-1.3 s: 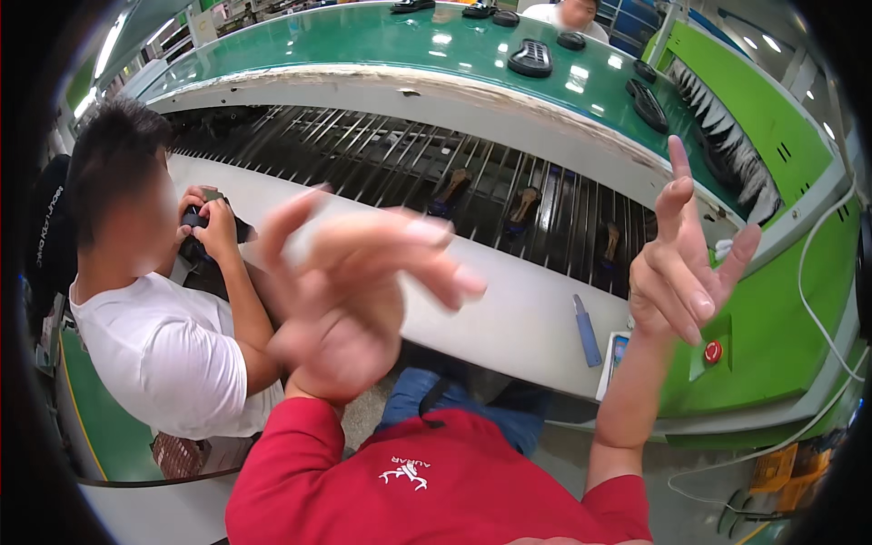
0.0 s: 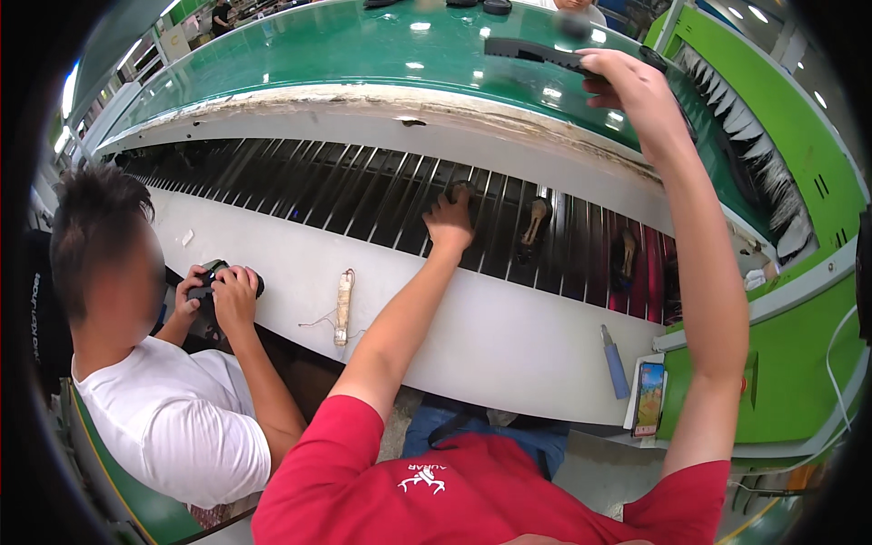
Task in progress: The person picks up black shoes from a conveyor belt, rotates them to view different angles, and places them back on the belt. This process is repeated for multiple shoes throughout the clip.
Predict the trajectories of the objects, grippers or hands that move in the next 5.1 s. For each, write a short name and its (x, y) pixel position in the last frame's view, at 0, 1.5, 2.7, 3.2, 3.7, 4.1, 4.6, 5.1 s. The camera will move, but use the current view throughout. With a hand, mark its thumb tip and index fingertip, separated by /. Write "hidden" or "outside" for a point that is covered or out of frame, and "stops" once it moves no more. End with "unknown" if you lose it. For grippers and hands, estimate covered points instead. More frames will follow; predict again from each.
black rubber shoe sole: (542, 54) (538, 290) (519, 313) (522, 318) (519, 367) (541, 370) (557, 377) (522, 332)
glossy black shoe upper on green last: (459, 195) (592, 309) (577, 341) (587, 361) (587, 361) (587, 361) (579, 349) (574, 341)
left hand: (461, 226)/(461, 190) (569, 335)/(565, 286) (501, 335)/(495, 287) (535, 300)/(535, 277) (506, 377)/(510, 356) (531, 354)/(539, 332) (566, 334)/(572, 308) (515, 284)/(513, 272)
right hand: (592, 52)/(577, 57) (547, 346)/(600, 297) (566, 363)/(599, 333) (549, 303)/(554, 264) (532, 382)/(535, 361) (565, 352)/(562, 338) (598, 330)/(585, 322) (569, 344)/(595, 310)

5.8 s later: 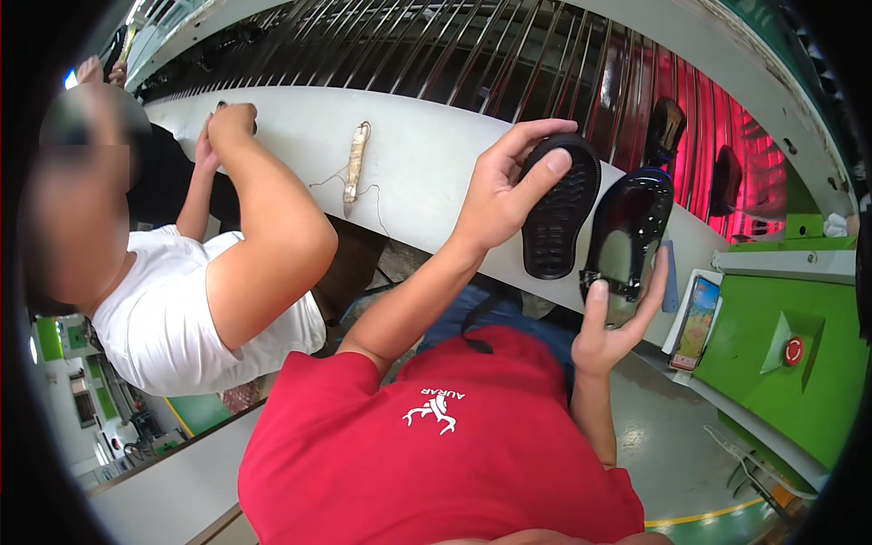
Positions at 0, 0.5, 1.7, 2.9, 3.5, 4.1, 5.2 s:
black rubber shoe sole: (559, 207) (561, 174) (558, 183) (575, 198) (542, 167) (476, 252) (542, 229)
glossy black shoe upper on green last: (627, 245) (561, 257) (561, 265) (612, 246) (573, 243) (459, 319) (506, 245)
left hand: (565, 158)/(570, 128) (590, 229)/(571, 147) (587, 231)/(573, 158) (567, 235)/(556, 202) (521, 230)/(514, 194) (414, 253)/(446, 224) (437, 167)/(493, 174)
right hand: (598, 282)/(663, 251) (538, 311)/(598, 263) (534, 315)/(599, 262) (625, 291)/(635, 228) (561, 301)/(611, 243) (476, 293)/(492, 238) (521, 337)/(550, 259)

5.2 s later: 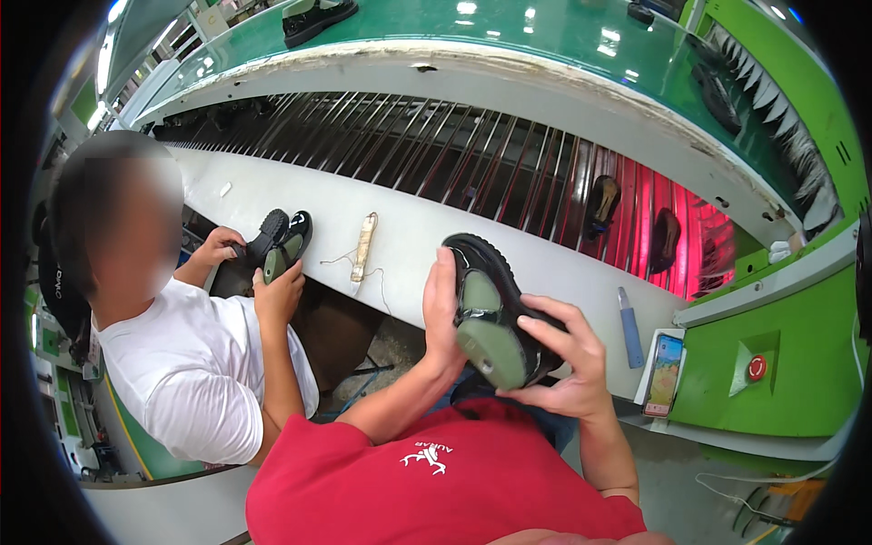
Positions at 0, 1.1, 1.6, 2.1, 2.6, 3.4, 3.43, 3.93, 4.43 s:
black rubber shoe sole: (518, 300) (564, 277) (558, 280) (556, 280) (562, 274) (469, 317) (469, 318) (476, 320) (494, 302)
glossy black shoe upper on green last: (490, 313) (525, 287) (526, 285) (527, 280) (538, 276) (465, 293) (464, 294) (470, 294) (490, 247)
left hand: (438, 253)/(479, 261) (535, 316)/(527, 258) (533, 310)/(524, 251) (533, 310)/(522, 253) (550, 302)/(529, 252) (463, 337)/(460, 272) (464, 339)/(461, 274) (467, 335)/(465, 284) (496, 354)/(457, 236)
right hand: (504, 386)/(524, 316) (593, 252)/(549, 242) (586, 253)/(549, 246) (583, 251)/(545, 243) (582, 243)/(550, 241) (498, 327)/(496, 304) (498, 329)/(495, 306) (495, 328)/(513, 272) (512, 331)/(533, 278)

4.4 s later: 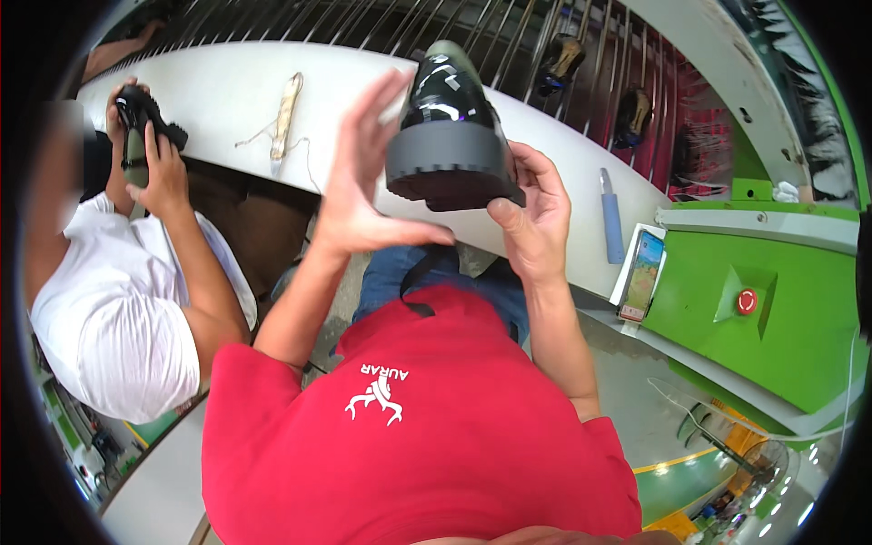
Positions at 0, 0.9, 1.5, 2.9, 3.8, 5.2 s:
black rubber shoe sole: (450, 170) (484, 198) hidden hidden hidden hidden
glossy black shoe upper on green last: (447, 98) (500, 152) hidden hidden hidden hidden
black rubber shoe sole: hidden hidden (804, 83) (804, 83) (804, 83) (752, 11)
glossy black shoe upper on green last: (559, 63) (559, 63) (559, 63) (559, 63) (559, 63) (347, 51)
smartphone: (642, 274) (642, 274) hidden (638, 258) (655, 288) (655, 288)
left hand: (455, 242)/(400, 84) (448, 210)/(448, 123) unknown
right hand: (476, 210)/(502, 142) (488, 211)/(521, 157) unknown

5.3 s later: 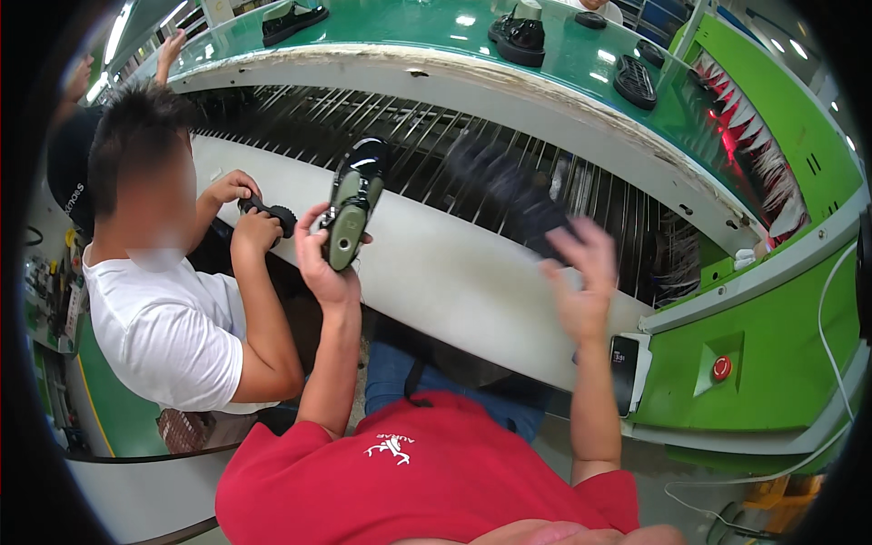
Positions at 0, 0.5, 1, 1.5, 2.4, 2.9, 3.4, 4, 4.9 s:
black rubber shoe sole: (515, 193) (440, 258) (466, 238) (480, 262) (510, 323) (499, 285) (499, 286) (492, 276) (497, 267)
glossy black shoe upper on green last: (353, 204) (549, 277) (554, 285) (555, 292) (555, 292) (558, 297) (572, 307) (525, 326) (504, 330)
left hand: (326, 230)/(330, 200) (498, 293)/(512, 238) (493, 259)/(493, 216) (478, 244)/(479, 225) (522, 295)/(513, 281) (502, 233)/(505, 228) (502, 230)/(509, 229) (519, 284)/(516, 242) (519, 296)/(516, 248)
right hand: (544, 265)/(558, 237) (534, 287)/(585, 253) (536, 300)/(570, 262) (501, 259)/(499, 240) (553, 289)/(533, 287) (548, 278)/(582, 253) (560, 316)/(597, 294) (497, 362)/(552, 322) (484, 369)/(531, 322)

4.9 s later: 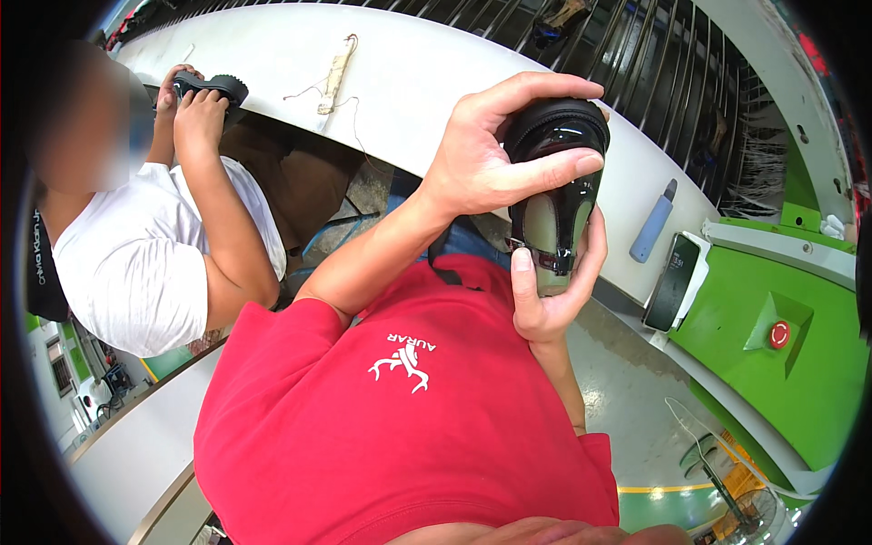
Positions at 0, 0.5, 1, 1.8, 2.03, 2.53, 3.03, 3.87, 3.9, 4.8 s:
black rubber shoe sole: (556, 114) (556, 116) (555, 122) (589, 144) (609, 152) (615, 154) (603, 139) (497, 183) (498, 183) (559, 184)
glossy black shoe upper on green last: (555, 204) (554, 204) (554, 208) (585, 230) (609, 232) (622, 220) (615, 210) (455, 251) (455, 250) (508, 209)
left hand: (589, 165)/(592, 92) (584, 164)/(588, 89) (591, 169)/(591, 99) (613, 192)/(618, 135) (620, 194)/(617, 129) (584, 193)/(589, 152) (569, 175)/(572, 153) (425, 140)/(466, 155) (426, 141)/(466, 156) (453, 97)/(511, 118)
right hand: (521, 255)/(591, 199) (521, 255)/(591, 198) (518, 257)/(590, 200) (546, 264)/(613, 217) (598, 262)/(626, 213) (641, 246)/(630, 204) (612, 235)/(626, 197) (492, 213)/(508, 176) (495, 210)/(508, 175) (510, 302)/(625, 178)

